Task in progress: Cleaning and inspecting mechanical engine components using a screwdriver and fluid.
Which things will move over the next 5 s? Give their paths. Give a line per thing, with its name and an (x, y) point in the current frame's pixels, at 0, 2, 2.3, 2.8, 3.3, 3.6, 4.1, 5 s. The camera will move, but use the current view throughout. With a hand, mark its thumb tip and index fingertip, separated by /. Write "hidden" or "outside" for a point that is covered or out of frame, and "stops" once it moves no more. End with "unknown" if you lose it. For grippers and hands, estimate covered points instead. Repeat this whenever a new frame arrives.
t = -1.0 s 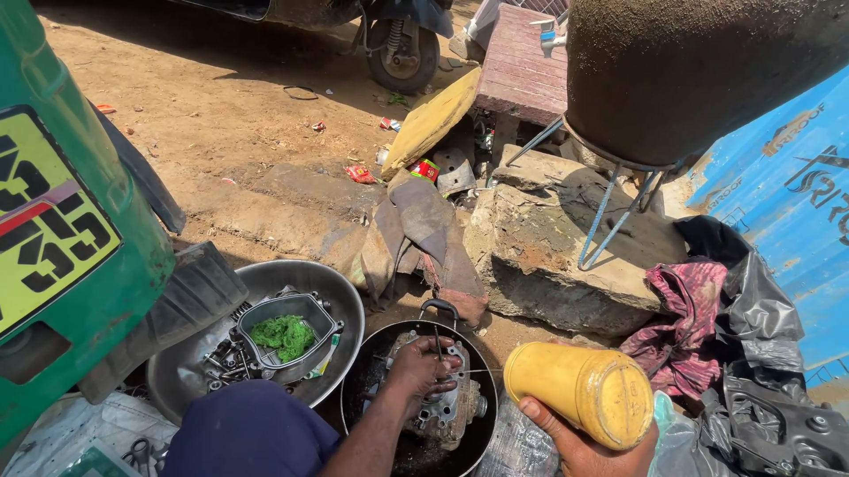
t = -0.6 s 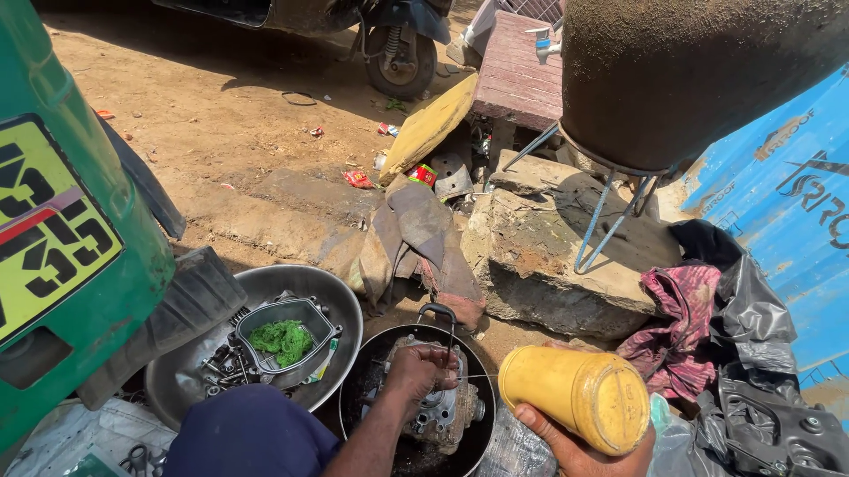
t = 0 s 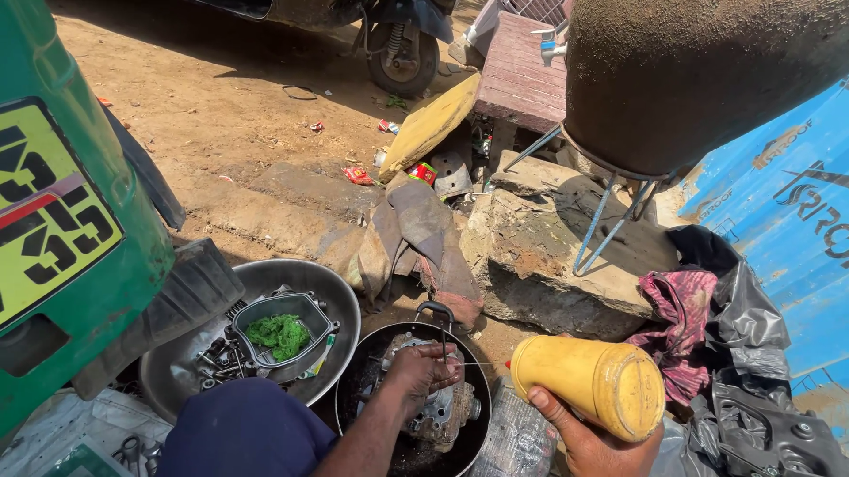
yellow squeeze bottle with red nozzle: (585, 383) (534, 395) (547, 412) (553, 416) (555, 400) (592, 390) (566, 387) (547, 384)
thin steel engine valve: (444, 350) hidden (428, 408) (423, 351) (427, 306) hidden hidden (306, 319)
left hand: (450, 364)/(454, 355) (429, 387)/(431, 395) (441, 377)/(443, 383) (422, 319)/(423, 327) (423, 278)/(416, 284) (389, 286)/(386, 287) (318, 299)/(311, 302) (434, 402)/(428, 423)
right hand: (528, 396)/(566, 356) (502, 411)/(528, 377) (506, 421)/(533, 387) (514, 424)/(560, 385) (516, 411)/(552, 376) (566, 388)/(593, 369) (555, 384)/(570, 367) (514, 393)/(533, 372)

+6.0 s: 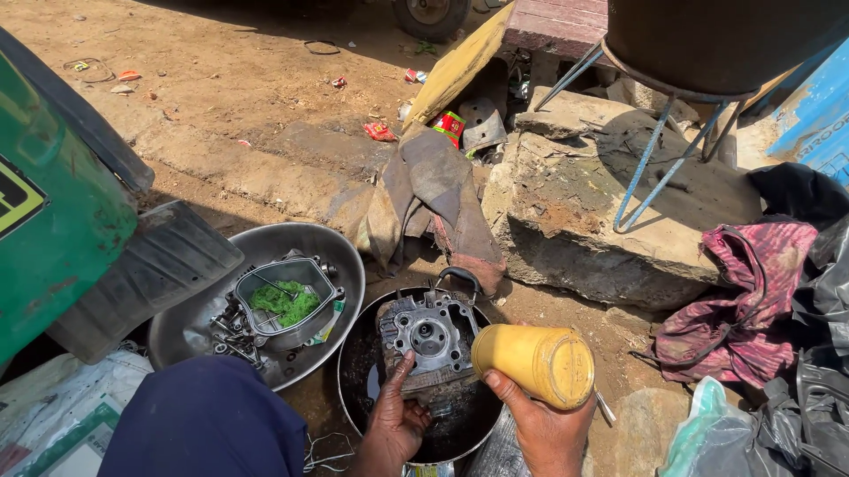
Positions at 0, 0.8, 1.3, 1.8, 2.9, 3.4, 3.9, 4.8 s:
yellow squeeze bottle with red nozzle: (532, 363) (547, 371) (559, 373) (561, 383) (581, 382) (576, 385) (562, 392) (563, 405)
metal engine cylinder head: (428, 343) (438, 358) stops
thin steel engine valve: (424, 330) (430, 343) (451, 312) hidden (449, 359) (450, 351) (451, 341) (455, 335)
left hand: (408, 354)/(415, 369) (438, 360)/(409, 336) (423, 292)/(418, 283) (440, 326)/(435, 326) (449, 325)/(451, 327) (451, 318)/(445, 335) (450, 302)/(457, 324) (433, 287)/(453, 293)
right hand: (491, 373)/(520, 340) (501, 378)/(536, 345) (509, 379)/(550, 345) (509, 390)/(573, 345) (531, 385)/(585, 346) (524, 394)/(582, 346) (513, 402)/(578, 348) (505, 419)/(574, 353)

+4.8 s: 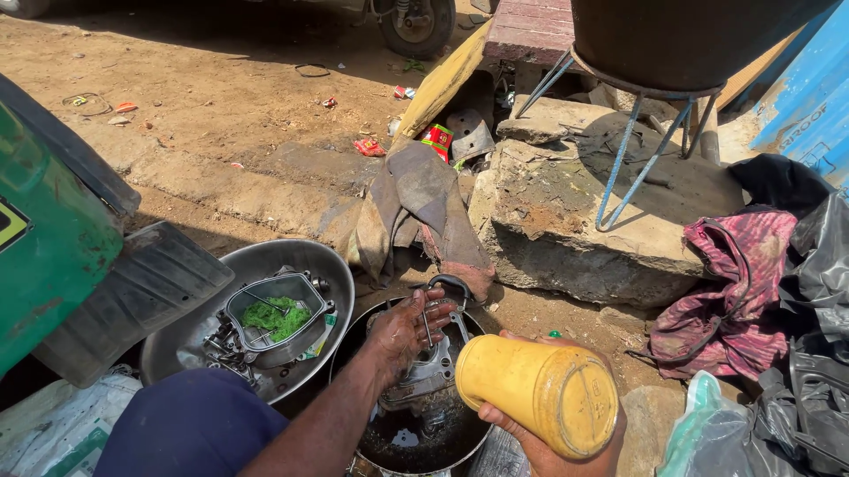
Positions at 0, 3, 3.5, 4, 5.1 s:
yellow squeeze bottle with red nozzle: (536, 392) (566, 391) (558, 391) (572, 379) (578, 383)
thin steel engine valve: (427, 327) (429, 336) (410, 323) hidden (279, 331)
left hand: (419, 290)/(440, 297) (432, 331)/(434, 311) (415, 302)/(411, 278) (355, 283)/(359, 280) (386, 322)/(393, 310)
right hand: (482, 408)/(545, 343) (509, 409)/(570, 352) (512, 402)/(563, 347) (517, 386)/(585, 339) (501, 400)/(575, 349)

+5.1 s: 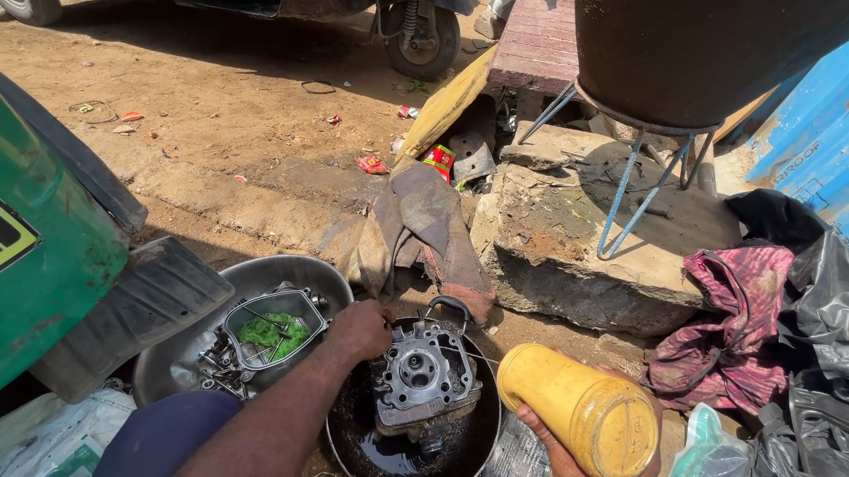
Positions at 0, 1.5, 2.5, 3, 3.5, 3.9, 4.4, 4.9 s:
yellow squeeze bottle with red nozzle: (577, 408) (550, 402) (522, 408) (560, 411) (588, 393) (646, 398) (634, 396) (593, 405)
metal engine cylinder head: (423, 376) (421, 372) (423, 371) (425, 372) (423, 375) (421, 365) (444, 377) (413, 368)
left hand: (384, 338)/(391, 325) (408, 393)/(445, 342) (401, 367)/(426, 343) (405, 378)/(432, 343) (429, 371)/(426, 314) (457, 441)/(453, 352) (444, 354)/(439, 341) (394, 327)/(399, 336)
right hand: (499, 423)/(575, 373) (508, 414)/(568, 369) (480, 431)/(533, 371) (509, 423)/(572, 375) (546, 395)/(599, 363) (639, 388)/(664, 370) (599, 397)/(646, 370) (536, 411)/(596, 376)

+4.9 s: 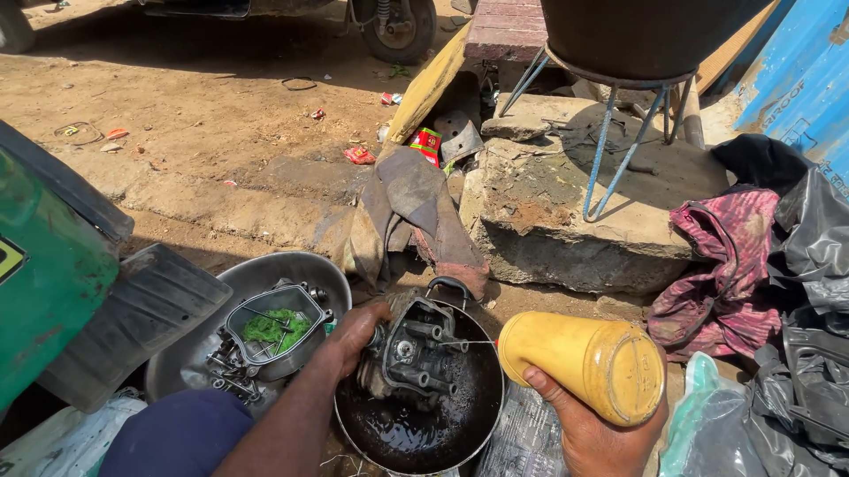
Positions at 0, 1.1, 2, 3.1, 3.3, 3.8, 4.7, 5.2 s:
yellow squeeze bottle with red nozzle: (580, 364) (540, 372) (592, 358) (642, 364) (637, 373) (629, 372) (615, 368) (642, 368)
metal engine cylinder head: (413, 351) (429, 370) (436, 365) (434, 370) (433, 370) (434, 375) (429, 373) (426, 368)
left hand: (389, 314)/(395, 322) (446, 322)/(434, 306) (446, 357)/(432, 309) (437, 352)/(427, 304) (437, 355)/(430, 306) (436, 374)/(443, 322) (438, 378)/(442, 323) (427, 357)/(424, 308)
right hand: (525, 377)/(582, 337) (498, 385)/(562, 333) (551, 364)/(609, 325) (581, 367)/(660, 337) (576, 373)/(664, 342) (574, 370)/(650, 335) (558, 374)/(639, 339) (580, 371)/(657, 341)

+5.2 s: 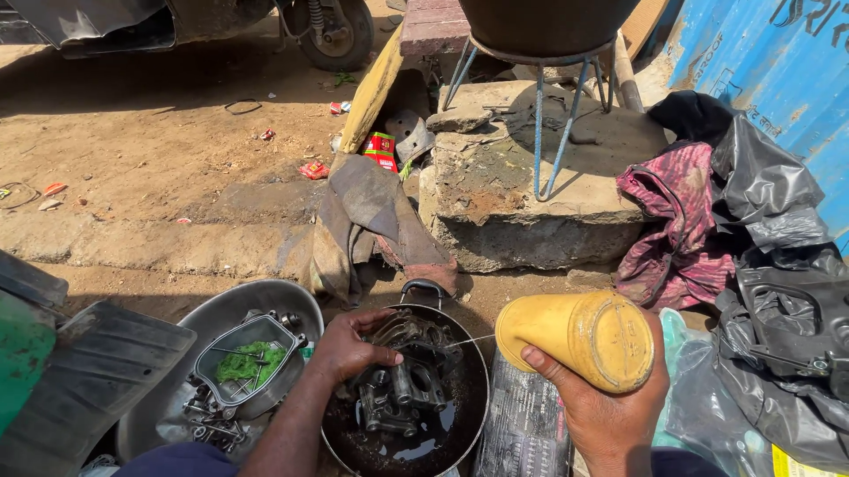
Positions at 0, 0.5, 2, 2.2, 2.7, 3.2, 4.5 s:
yellow squeeze bottle with red nozzle: (574, 339) (551, 352) (593, 327) (546, 366) (524, 394) stops
metal engine cylinder head: (399, 374) (401, 373) (387, 374) (380, 377) (378, 363) (373, 363) (386, 372)
green-handled screwdriver: hidden hidden (527, 327) (527, 327) (527, 327) (550, 315) (430, 364)
left hand: (397, 363)/(390, 315) (407, 350)/(388, 318) (397, 357)/(369, 319) (396, 357)/(367, 319) (389, 351)/(366, 317) (385, 354)/(364, 326) (384, 358)/(373, 317)
right hand: (529, 351)/(595, 309) (508, 366)/(578, 318) (586, 316)/(594, 306) (536, 364)/(545, 333) (485, 361)/(514, 339) (539, 311)/(541, 282) (434, 372)/(451, 369)

